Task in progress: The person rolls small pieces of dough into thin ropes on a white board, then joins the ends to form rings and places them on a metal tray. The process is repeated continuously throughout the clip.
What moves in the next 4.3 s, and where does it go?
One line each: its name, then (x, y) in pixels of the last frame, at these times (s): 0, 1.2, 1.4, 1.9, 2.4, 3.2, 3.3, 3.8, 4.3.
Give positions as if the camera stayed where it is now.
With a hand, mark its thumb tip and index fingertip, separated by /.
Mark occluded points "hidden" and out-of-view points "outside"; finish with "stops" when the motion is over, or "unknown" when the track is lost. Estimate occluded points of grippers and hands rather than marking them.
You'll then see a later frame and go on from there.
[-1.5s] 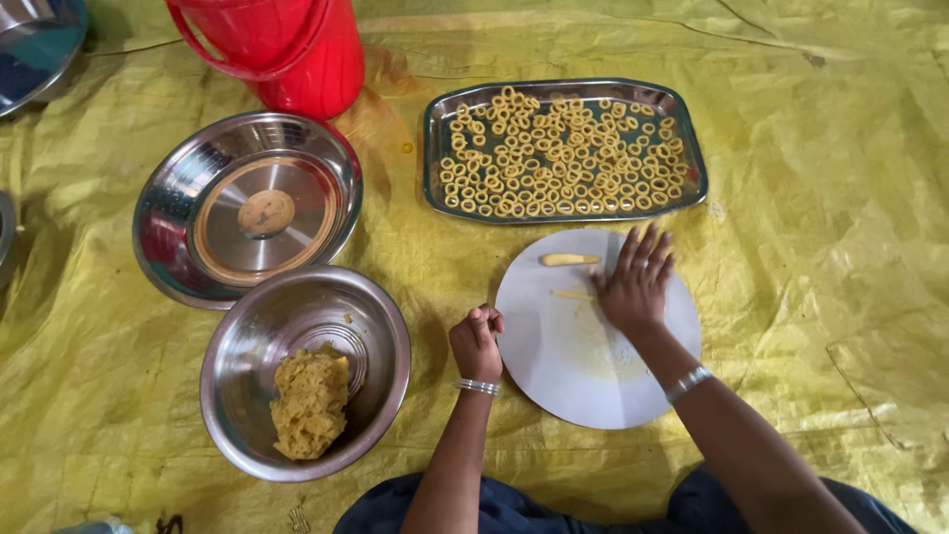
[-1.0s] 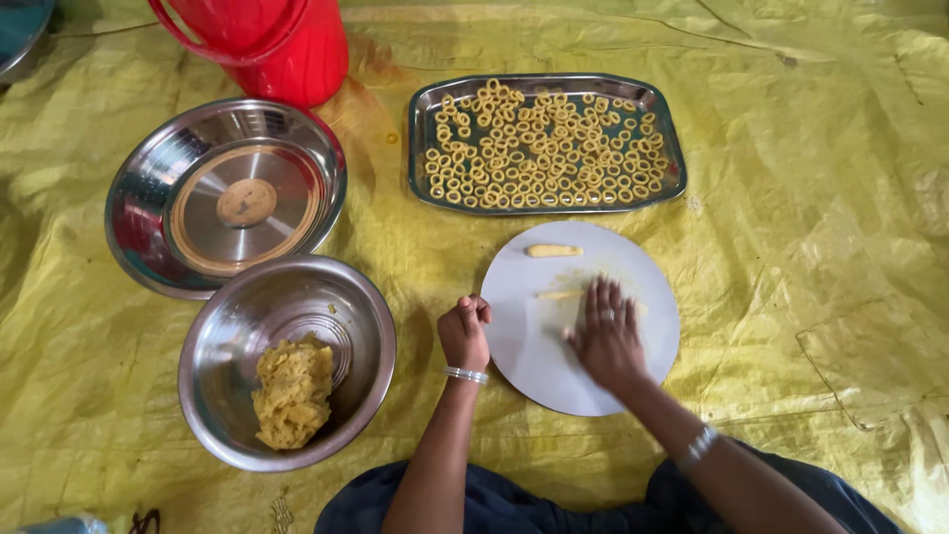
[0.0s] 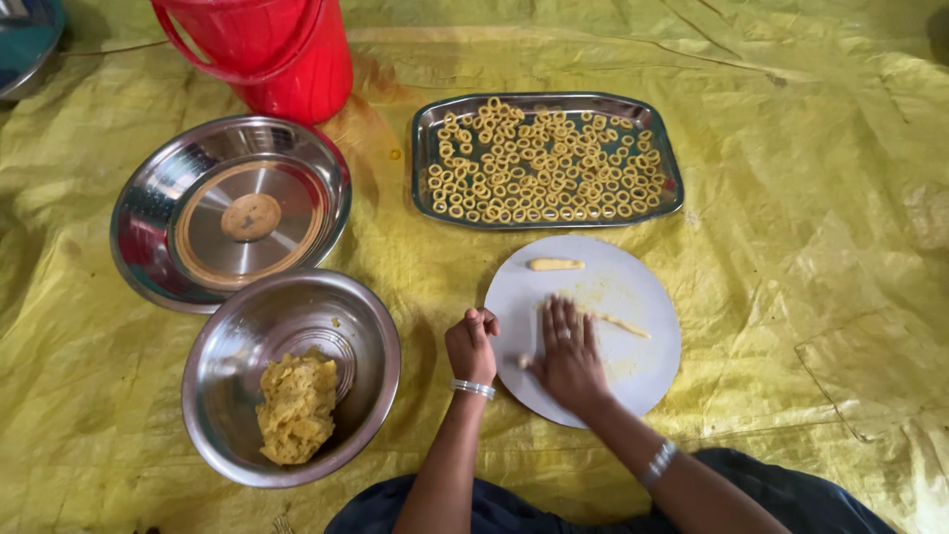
thin dough rope: (601, 317) (590, 313) (595, 323) (587, 329) (590, 319) (599, 304) (603, 295) (601, 321) (591, 305)
right hand: (522, 354)/(551, 299) (512, 358)/(541, 303) (539, 375)/(575, 323) (560, 384)/(590, 330) (579, 373)/(604, 318) (598, 335)/(626, 284) (598, 322)/(628, 273) (617, 278)/(654, 235) (604, 270)/(642, 228)

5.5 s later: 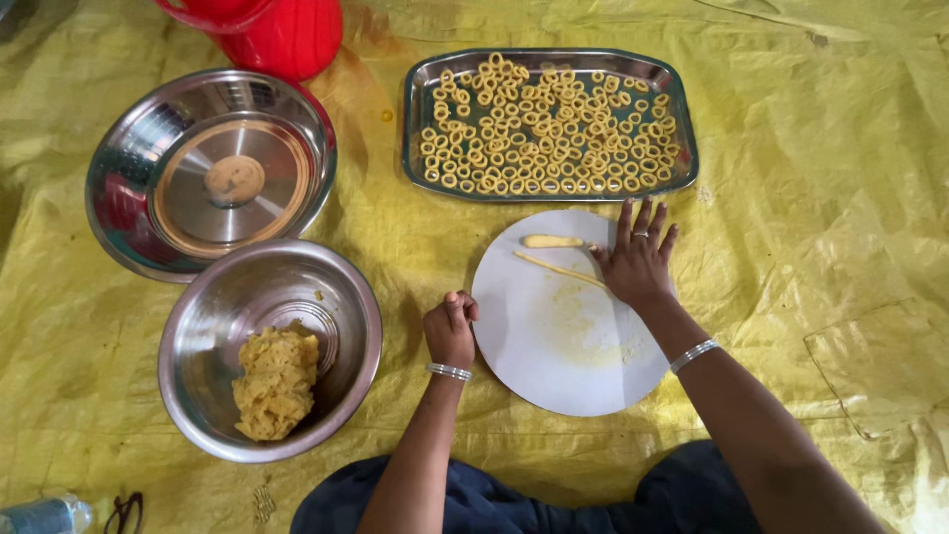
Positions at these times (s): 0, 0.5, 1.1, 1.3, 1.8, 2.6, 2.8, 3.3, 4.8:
thin dough rope: (569, 273) (551, 299) (550, 301) (557, 271) (557, 301) (557, 301) (557, 301) (564, 301) (545, 301)
left hand: (447, 290)/(474, 318) (449, 288)/(476, 316) (448, 287)/(476, 314) (448, 287)/(476, 314) (447, 284)/(473, 311) (511, 339)/(503, 358) (508, 329)/(509, 356) (579, 332)/(589, 341) (566, 315)/(567, 319)
right hand: (594, 244)/(629, 200) (567, 299)/(600, 245) (560, 322)/(586, 266) (589, 247)/(630, 203) (679, 303)/(716, 255) (697, 323)/(705, 299) (684, 326)/(701, 295) (611, 327)/(612, 326) (593, 329)/(589, 318)

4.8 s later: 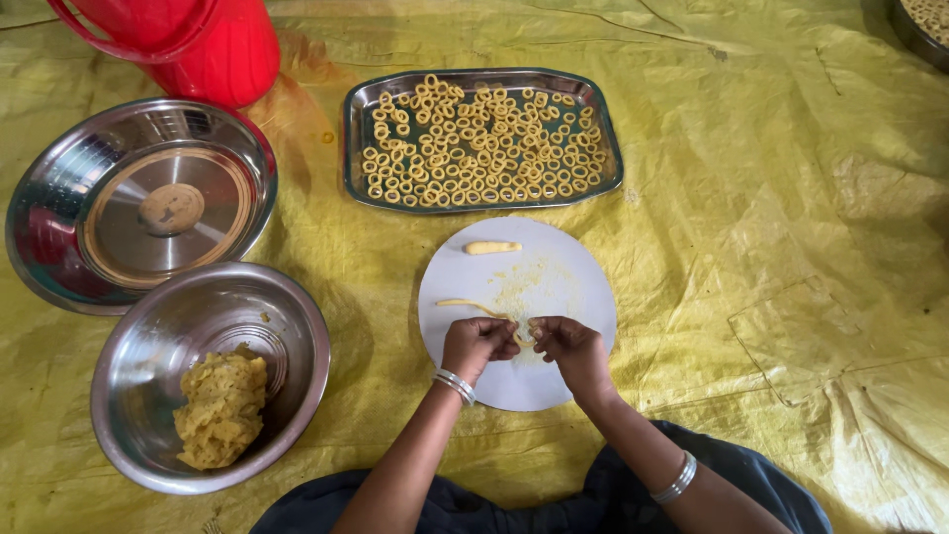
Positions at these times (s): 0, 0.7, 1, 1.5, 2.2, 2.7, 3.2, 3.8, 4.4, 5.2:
thin dough rope: (486, 310) (484, 306) (485, 307) (481, 307) (491, 316) (491, 318) (500, 318) (500, 318) (504, 318) (496, 326)
left hand: (511, 324)/(513, 328) (516, 333)/(517, 346) (521, 340)/(517, 355) (523, 333)/(522, 349) (518, 327)/(523, 345) (526, 333)/(527, 349) (528, 347)/(522, 344) (495, 310)/(507, 319) (503, 320)/(506, 333) (506, 322)/(506, 316)
right hand: (537, 335)/(533, 325) (533, 340)/(531, 316) (530, 346)/(527, 322) (535, 344)/(515, 326) (546, 329)/(533, 317) (550, 324)/(547, 312) (547, 328)/(530, 334) (598, 197)/(604, 168) (536, 324)/(532, 306) (539, 354)/(539, 343)

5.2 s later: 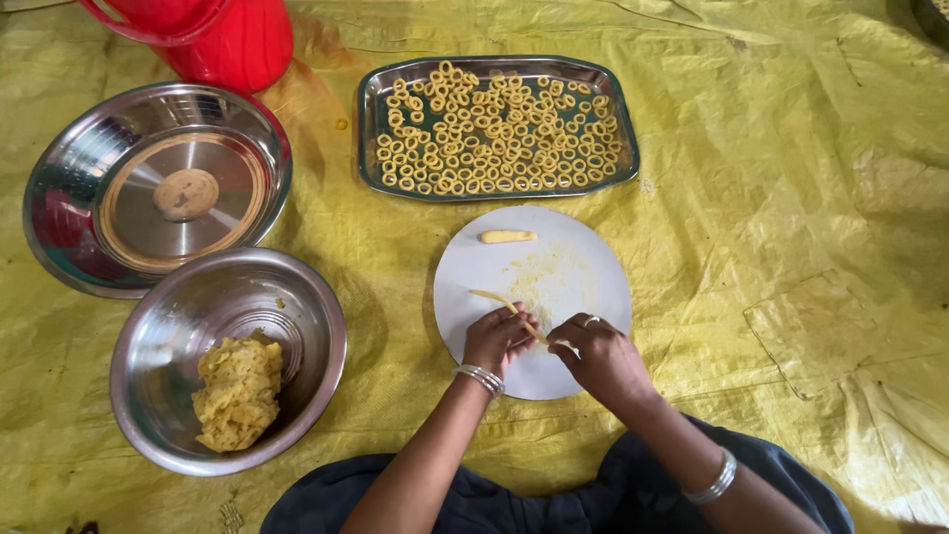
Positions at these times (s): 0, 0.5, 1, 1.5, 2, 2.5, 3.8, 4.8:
thin dough rope: (520, 317) (527, 309) (536, 288) (532, 294) (560, 297) (585, 293) (556, 309) hidden
left hand: (523, 314)/(523, 308) (517, 304)/(516, 289) (511, 305)/(503, 286) (512, 300)/(518, 300) (495, 302)/(481, 293) (566, 363)/(576, 317) (535, 334)/(544, 308) (484, 309)/(483, 278)
right hand: (558, 347)/(558, 336) (555, 334)/(546, 327) (575, 303)/(568, 301) (547, 326)/(548, 298) (582, 312)/(581, 302) (616, 299)/(612, 283) (556, 270)/(589, 223) (525, 319)/(560, 265)

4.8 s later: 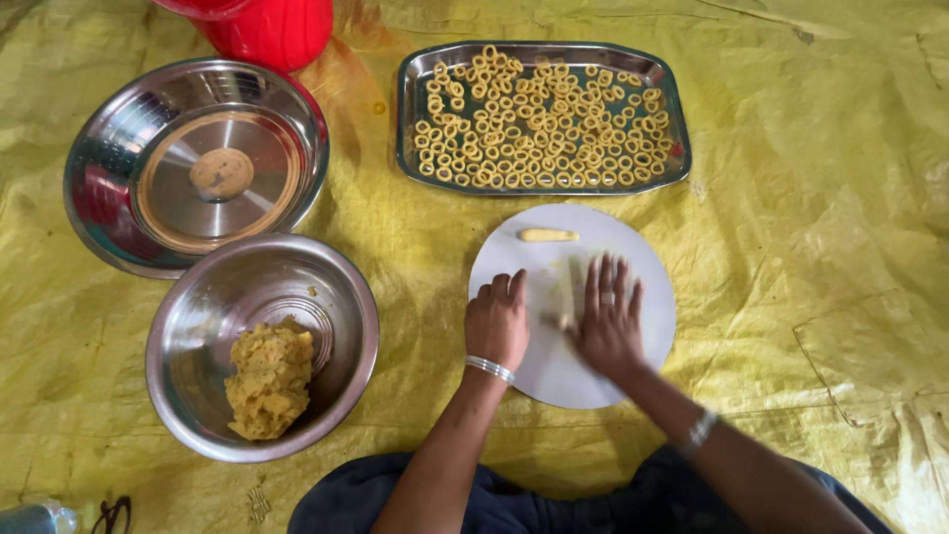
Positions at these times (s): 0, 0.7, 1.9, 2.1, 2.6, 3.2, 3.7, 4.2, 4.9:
thin dough rope: hidden hidden hidden (586, 307) (597, 337) (608, 335) (610, 328) (568, 308) (564, 307)
left hand: (517, 306)/(518, 274) (520, 299)/(520, 270) (521, 294)/(519, 268) (521, 296)/(521, 271) (521, 291)/(520, 266) (521, 293)/(519, 268) (518, 294)/(516, 268) (551, 351)/(550, 360) (565, 312)/(571, 311)
right hand: (558, 319)/(598, 265) (552, 322)/(600, 275) (573, 282)/(622, 234) (588, 234)/(641, 194) (532, 399)/(556, 331) (529, 380)/(558, 323) (535, 375)/(558, 316) (572, 318)/(574, 308) (599, 326)/(599, 314)

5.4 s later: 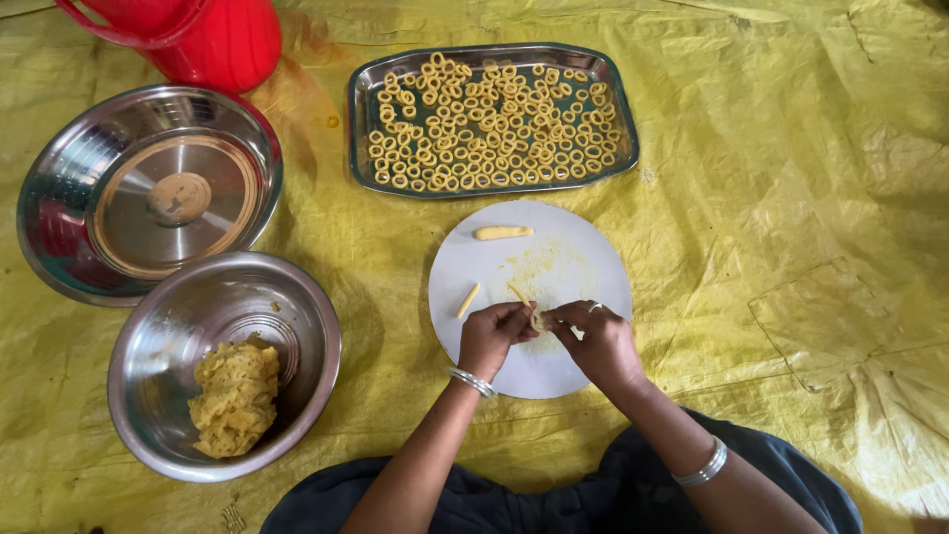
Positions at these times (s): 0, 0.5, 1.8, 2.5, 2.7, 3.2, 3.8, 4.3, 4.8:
thin dough rope: (519, 295) (533, 311) hidden (561, 320) (561, 320) (549, 299) (548, 301) (552, 307) (558, 313)
small dough ring: (538, 320) (540, 335) (552, 348) (532, 321) (497, 175) hidden hidden hidden hidden
left hand: (529, 310)/(535, 312) (534, 324)/(520, 294) (546, 341)/(539, 322) (530, 306)/(530, 301) (505, 174)/(468, 144) (515, 325)/(522, 319) (526, 296)/(522, 287) (537, 295)/(515, 271) (536, 304)/(523, 273)
right hand: (555, 323)/(554, 315) (552, 325)/(549, 308) (560, 312)/(559, 291) (578, 284)/(578, 274) (576, 290)/(576, 282) (551, 300)/(554, 296) (563, 298)/(558, 287) (564, 306)/(567, 294) (572, 308)/(567, 295)

